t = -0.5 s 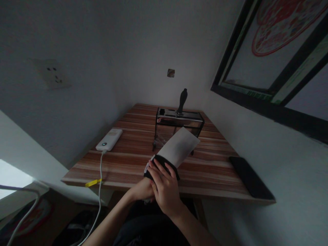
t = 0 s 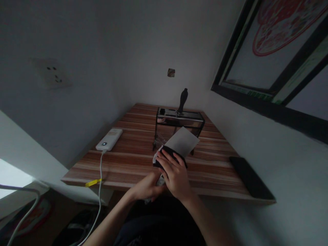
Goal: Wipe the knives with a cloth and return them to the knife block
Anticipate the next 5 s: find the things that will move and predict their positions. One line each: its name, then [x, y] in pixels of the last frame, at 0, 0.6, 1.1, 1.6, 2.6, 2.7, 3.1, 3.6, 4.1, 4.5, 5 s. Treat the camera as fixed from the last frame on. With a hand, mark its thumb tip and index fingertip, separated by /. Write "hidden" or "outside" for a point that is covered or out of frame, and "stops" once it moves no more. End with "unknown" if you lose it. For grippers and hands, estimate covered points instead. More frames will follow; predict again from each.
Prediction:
steel cleaver: [174, 147] [170, 159] [171, 159] [174, 153] [175, 148] [175, 147] [169, 160] [170, 159] [169, 160] [175, 147] [172, 155]
black cloth: [171, 156] [188, 133] [191, 133] [175, 152] [172, 156] [173, 154] [184, 140] [187, 132] [187, 139] [172, 153] [164, 165]
left hand: [164, 190]/[164, 189] [167, 188]/[164, 187] [167, 190]/[164, 187] [166, 189]/[167, 185] [166, 189]/[166, 187] [167, 188]/[167, 185] [168, 188]/[164, 187] [167, 189]/[164, 187] [168, 189]/[164, 187] [166, 189]/[166, 184] [157, 193]/[157, 196]
right hand: [159, 170]/[152, 160] [183, 141]/[178, 132] [186, 140]/[182, 131] [165, 162]/[159, 154] [161, 168]/[154, 158] [163, 165]/[157, 156] [175, 150]/[170, 142] [182, 140]/[178, 132] [177, 146]/[172, 139] [162, 163]/[156, 156] [153, 175]/[145, 165]

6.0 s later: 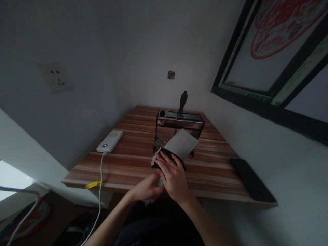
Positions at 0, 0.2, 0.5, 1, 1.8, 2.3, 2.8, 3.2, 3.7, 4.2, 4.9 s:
steel cleaver: [173, 151] [174, 150] [169, 162] [171, 160] [171, 161] [172, 161] [176, 160] [177, 155] [180, 150] [187, 147] [206, 63]
black cloth: [169, 158] [173, 154] [179, 147] [187, 137] [191, 135] [205, 146] [212, 151] [216, 155] [215, 164] [223, 165] [183, 169]
left hand: [163, 191]/[164, 191] [168, 189]/[168, 186] [168, 189]/[164, 187] [167, 190]/[164, 189] [168, 191]/[164, 191] [168, 192]/[164, 190] [168, 190]/[166, 190] [162, 178]/[168, 170] [151, 158]/[156, 154] [158, 150]/[165, 146] [195, 38]/[184, 42]
right hand: [159, 169]/[152, 161] [163, 163]/[157, 156] [169, 155]/[164, 149] [180, 145]/[175, 138] [188, 143]/[185, 135] [208, 144]/[204, 139] [215, 148]/[212, 142] [221, 150]/[217, 144] [221, 160]/[219, 153] [231, 160]/[227, 154] [181, 157]/[179, 156]

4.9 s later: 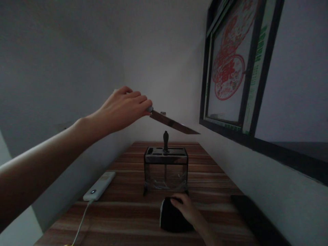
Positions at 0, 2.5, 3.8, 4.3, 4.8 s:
steel cleaver: [164, 120] [177, 134] [178, 163] [177, 164] [176, 160]
left hand: [151, 111]/[149, 110] [186, 119]/[191, 115] [194, 146]/[195, 141] [188, 145]/[191, 146] unknown
right hand: [171, 199]/[170, 197] [190, 179]/[189, 177] stops

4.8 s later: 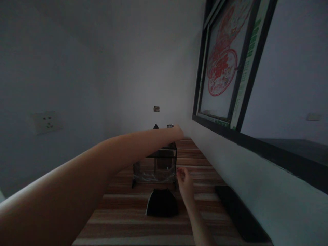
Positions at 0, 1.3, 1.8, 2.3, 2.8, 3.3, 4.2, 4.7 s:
steel cleaver: [165, 157] [165, 157] [165, 157] [164, 149] [171, 148] [191, 147] [200, 150] [200, 151]
metal and clear knife block: [155, 165] [155, 165] [155, 163] [155, 161] [162, 160] [183, 159] [191, 161] [191, 162]
right hand: [178, 171]/[178, 170] [178, 157]/[181, 151] [174, 159]/[175, 151] [174, 159]/[173, 151] [181, 157]/[181, 150] [202, 157]/[201, 151] [212, 160]/[210, 156] [212, 160]/[210, 156]

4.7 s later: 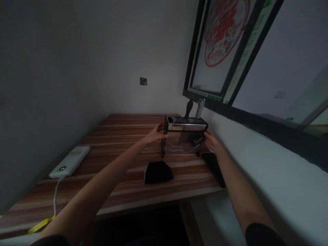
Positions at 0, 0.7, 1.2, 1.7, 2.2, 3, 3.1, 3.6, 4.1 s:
black cloth: [158, 173] [158, 173] [158, 173] [176, 170] [183, 166] stops
left hand: [168, 137]/[165, 123] [147, 168]/[150, 161] [152, 173]/[151, 166] [167, 168]/[168, 164] [176, 165]/[178, 157] [179, 170]/[180, 165] [179, 169]/[181, 164] [147, 143]/[149, 147] [144, 148]/[145, 151]
right hand: [203, 133]/[201, 130] [187, 154]/[186, 153] [163, 168]/[165, 167] [181, 165]/[184, 161] [191, 163]/[187, 159] [190, 163]/[187, 161] [190, 163]/[187, 160] [156, 148]/[154, 152] [141, 148]/[139, 155]

